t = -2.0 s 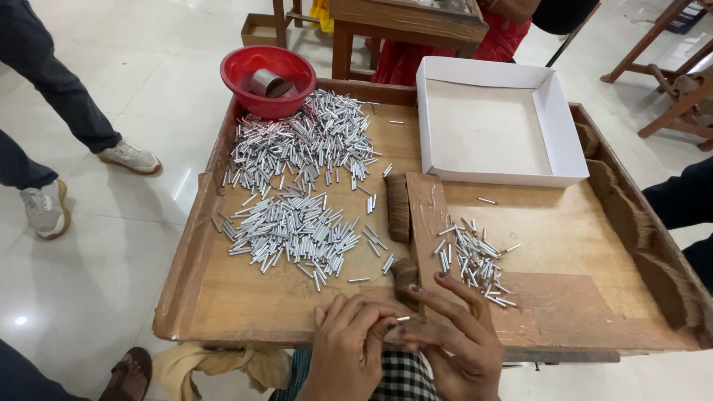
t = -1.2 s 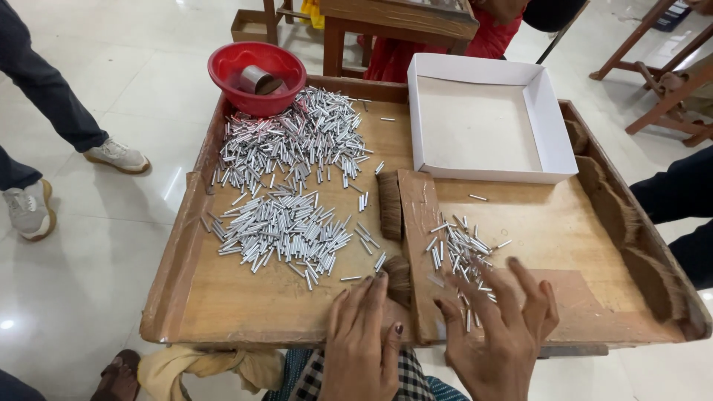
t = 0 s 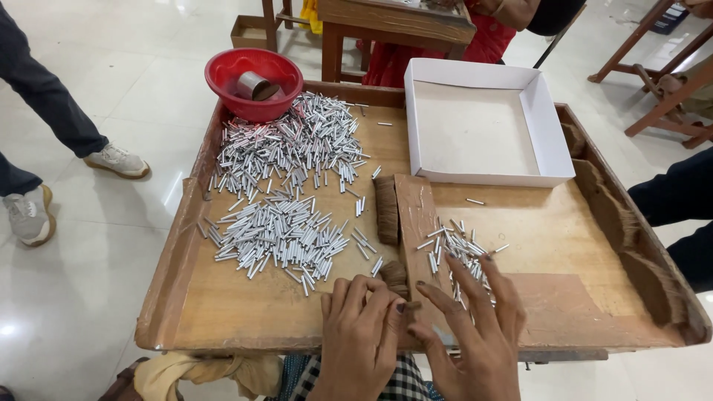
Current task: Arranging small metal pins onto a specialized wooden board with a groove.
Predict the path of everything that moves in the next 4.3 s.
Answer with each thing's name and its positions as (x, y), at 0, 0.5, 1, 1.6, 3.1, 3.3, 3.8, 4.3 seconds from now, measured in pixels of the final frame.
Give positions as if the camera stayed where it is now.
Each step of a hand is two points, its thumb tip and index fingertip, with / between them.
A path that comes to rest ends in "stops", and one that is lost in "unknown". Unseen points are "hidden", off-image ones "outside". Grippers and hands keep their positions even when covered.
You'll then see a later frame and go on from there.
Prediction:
small silver pin: (345, 282) (345, 282) (354, 283) (403, 325) (407, 335) (412, 315) (424, 269) (424, 269)
small brown paper slip: (410, 305) (405, 317) (409, 309) (411, 324) hidden hidden hidden hidden
small brown paper slip: hidden hidden hidden hidden hidden hidden (389, 287) (405, 309)
left hand: (397, 304)/(396, 301) (400, 318)/(396, 318) (344, 286)/(342, 279) (388, 325)/(390, 322) (392, 331)/(386, 329) (393, 332)/(371, 286) (385, 301)/(382, 289) (408, 311)/(399, 304)
right hand: (418, 321)/(426, 288) (422, 325)/(417, 313) (427, 317)/(418, 310) (424, 326)/(423, 320) (430, 331)/(422, 329) (424, 306)/(429, 287) (397, 302)/(396, 289) (409, 317)/(420, 309)

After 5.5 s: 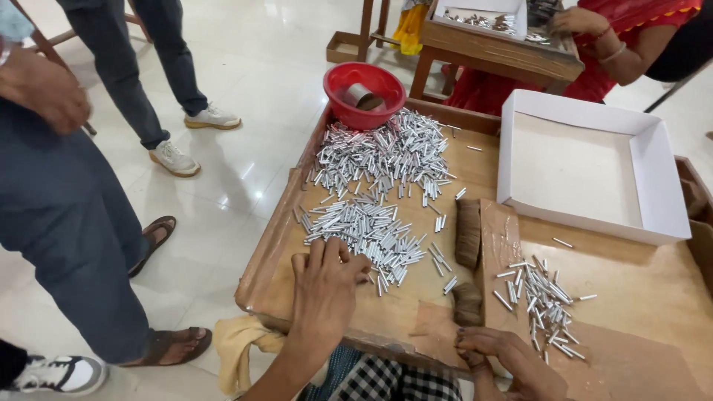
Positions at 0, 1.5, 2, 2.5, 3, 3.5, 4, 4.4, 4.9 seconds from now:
small silver pin: hidden (469, 350) (464, 352) (471, 360) (468, 367) hidden hidden hidden hidden
small brown paper slip: (459, 343) (477, 352) hidden hidden hidden hidden hidden hidden hidden
small brown paper slip: hidden hidden hidden hidden hidden hidden (467, 297) (478, 318) (485, 334)
left hand: (366, 276)/(366, 268) (457, 336)/(451, 336) (451, 348)/(449, 347) (463, 349)/(459, 352) (454, 355)/(455, 359) (453, 334)/(443, 283) (460, 312)/(460, 294) (464, 308)/(475, 303) (476, 323)/(481, 333)
right hand: (471, 345)/(466, 339) (484, 363)/(485, 342) (476, 361)/(479, 350) (482, 366)/(487, 357) (475, 384)/(477, 368) (498, 321)/(504, 300) (470, 316)/(471, 300) (494, 329)/(498, 318) (508, 343)/(504, 332)

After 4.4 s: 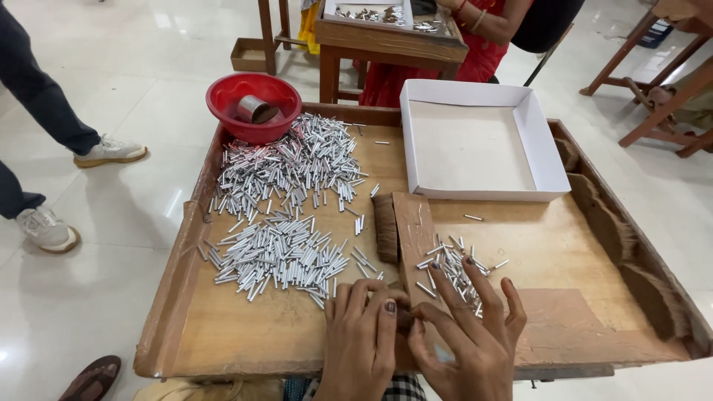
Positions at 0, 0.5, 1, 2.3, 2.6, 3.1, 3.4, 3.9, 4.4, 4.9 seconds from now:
small silver pin: hidden hidden hidden (400, 348) (398, 345) (399, 352) (403, 368) hidden hidden hidden
small brown paper slip: (403, 314) (411, 329) (403, 330) (409, 349) hidden hidden hidden hidden hidden hidden
small brown paper slip: hidden hidden hidden hidden hidden hidden hidden hidden (407, 316) (415, 335)
left hand: (389, 308)/(399, 299) (400, 321)/(409, 328) (337, 303)/(335, 296) (386, 337)/(384, 337) (381, 343)/(385, 335) (380, 343)/(379, 345) (388, 356)/(390, 363) (385, 338)/(375, 292) (396, 320)/(392, 304) (411, 334)/(407, 334)
right hand: (420, 321)/(421, 309) (436, 330)/(428, 322) (423, 330)/(411, 323) (427, 356)/(419, 341) (421, 357)/(410, 341) (424, 359)/(418, 347) (427, 369)/(420, 363) (405, 318)/(404, 302) (418, 336)/(416, 322) (418, 346)/(419, 325)

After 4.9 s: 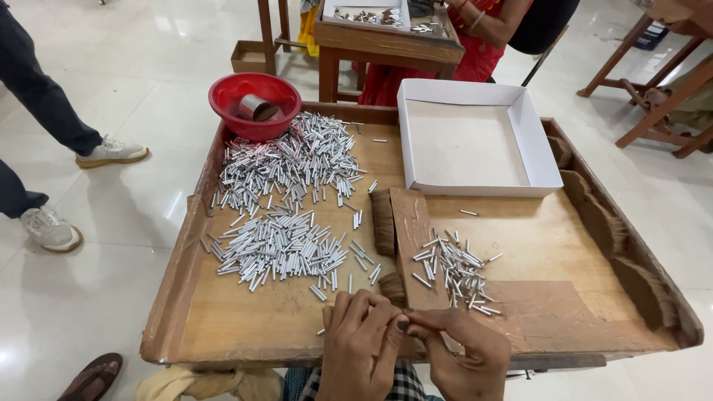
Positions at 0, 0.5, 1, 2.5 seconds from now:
small silver pin: (322, 332) (322, 332) (358, 328) (366, 335)
small brown paper slip: (405, 320) (402, 350) (388, 332) hidden
left hand: (401, 317)/(398, 319) (395, 352)/(390, 350) (360, 324)/(349, 329) (365, 329)/(359, 331)
right hand: (408, 330)/(409, 310) (419, 342)/(414, 340) (402, 337)/(398, 335) (389, 350)/(384, 328)

